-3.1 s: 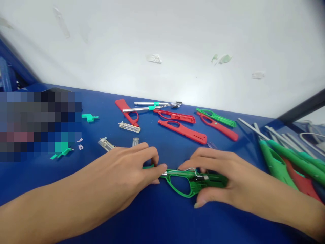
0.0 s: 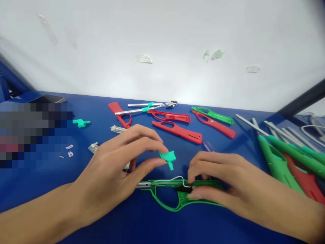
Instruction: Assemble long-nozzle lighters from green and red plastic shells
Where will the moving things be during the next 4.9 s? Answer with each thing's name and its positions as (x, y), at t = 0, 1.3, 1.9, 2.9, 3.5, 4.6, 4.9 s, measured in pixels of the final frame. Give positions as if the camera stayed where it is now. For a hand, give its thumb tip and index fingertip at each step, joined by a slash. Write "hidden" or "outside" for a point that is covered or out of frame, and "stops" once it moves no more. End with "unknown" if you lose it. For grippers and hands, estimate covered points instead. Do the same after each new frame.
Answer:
teal plastic trigger: (168, 159) (173, 171) (170, 175) (173, 181) (173, 178) (175, 190) (175, 190)
left hand: (161, 156)/(166, 157) (159, 176)/(171, 180) (165, 170)/(176, 169) (163, 173)/(166, 179) (157, 173)/(159, 184) (158, 182)/(176, 183) (156, 181)/(178, 184)
right hand: (186, 193)/(192, 191) (186, 176)/(192, 184) (186, 176)/(189, 183) (187, 177)/(194, 184) (183, 175)/(196, 184) (178, 181)/(192, 192) (178, 183)/(192, 194)

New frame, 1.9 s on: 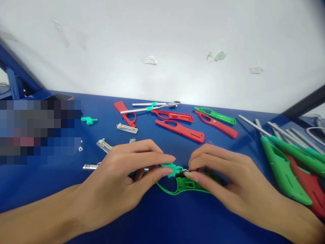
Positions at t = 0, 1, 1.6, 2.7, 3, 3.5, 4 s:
teal plastic trigger: (172, 169) (175, 175) (175, 172) (177, 183) (177, 183) (177, 186) (179, 183)
left hand: (168, 164)/(178, 164) (166, 166)/(169, 173) (160, 167)/(162, 177) (161, 175)/(178, 177) (159, 174)/(179, 178) (147, 174)/(177, 181) (141, 174)/(181, 176)
right hand: (188, 171)/(190, 178) (188, 171)/(195, 178) (185, 169)/(197, 178) (180, 175)/(193, 185) (179, 176)/(193, 187) (178, 181)/(190, 192) (182, 180)/(189, 187)

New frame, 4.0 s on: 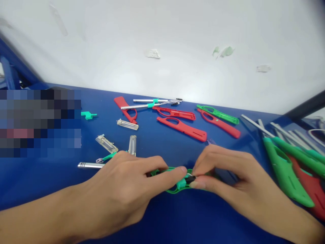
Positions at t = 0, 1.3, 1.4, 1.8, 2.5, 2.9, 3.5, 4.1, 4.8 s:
green lighter shell with metal nozzle: (180, 180) (180, 173) (178, 172) (178, 173) (179, 173) (179, 173) (179, 175) stops
teal plastic trigger: (181, 183) (175, 173) (174, 172) (174, 171) (175, 170) (176, 171) (177, 171) (178, 172) (179, 176)
left hand: (142, 172)/(183, 176) (147, 162)/(168, 169) (147, 163)/(169, 168) (153, 160)/(171, 166) (153, 160)/(172, 165) (150, 159)/(172, 166) (149, 161)/(172, 166) (146, 164)/(171, 172) (171, 181)/(176, 180)
right hand: (184, 180)/(192, 187) (186, 176)/(185, 178) (186, 176)/(184, 177) (185, 175)/(182, 176) (187, 174)/(183, 175) (189, 175)/(185, 180) (189, 176)/(186, 182) (189, 177)/(183, 181) (190, 177)/(189, 185)

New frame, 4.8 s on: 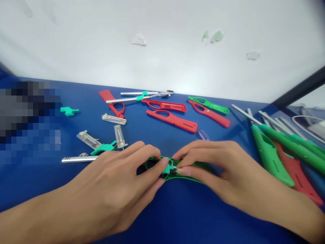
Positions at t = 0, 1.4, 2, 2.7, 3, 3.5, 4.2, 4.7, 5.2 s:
green lighter shell with metal nozzle: (170, 169) (172, 173) (171, 174) (171, 174) (173, 179) (172, 171) stops
teal plastic trigger: (168, 169) (170, 174) (170, 174) (170, 175) (171, 180) (173, 171) stops
left hand: (158, 175)/(165, 173) (145, 170)/(163, 176) (154, 172)/(161, 177) (155, 166)/(158, 182) (138, 186)/(163, 180) (134, 149)/(147, 155) (136, 152)/(145, 167) (130, 155)/(149, 165) (124, 157)/(157, 158)
right hand: (178, 168)/(177, 176) (177, 180)/(173, 165) (172, 175)/(179, 170) (171, 179)/(183, 172) (174, 196)/(174, 166) (178, 185)/(175, 164) (178, 184)/(174, 165) (178, 184)/(171, 162) (177, 185)/(159, 164)

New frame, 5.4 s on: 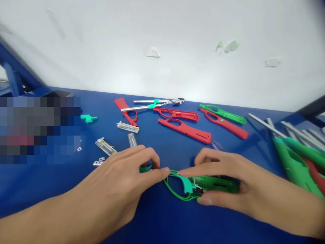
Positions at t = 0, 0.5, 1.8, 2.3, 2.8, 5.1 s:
clear plastic fuel tank: (133, 140) (133, 140) (133, 140) (134, 145) (160, 147) (202, 177)
left hand: (137, 170)/(168, 178) (152, 170)/(168, 169) (127, 127)/(144, 126) (130, 139)/(139, 140) (153, 145)/(159, 146) unknown
right hand: (192, 200)/(174, 179) (192, 199)/(178, 178) (220, 129)/(213, 118) (218, 134)/(207, 132) (202, 161)/(196, 146) (193, 168)/(205, 165)

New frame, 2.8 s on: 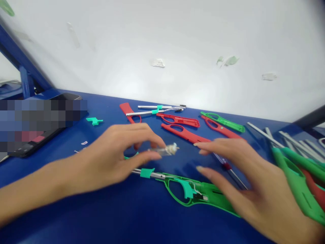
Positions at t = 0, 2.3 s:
clear plastic fuel tank: (165, 150) (204, 180)
right hand: (204, 166)/(198, 151) (197, 172)/(207, 170)

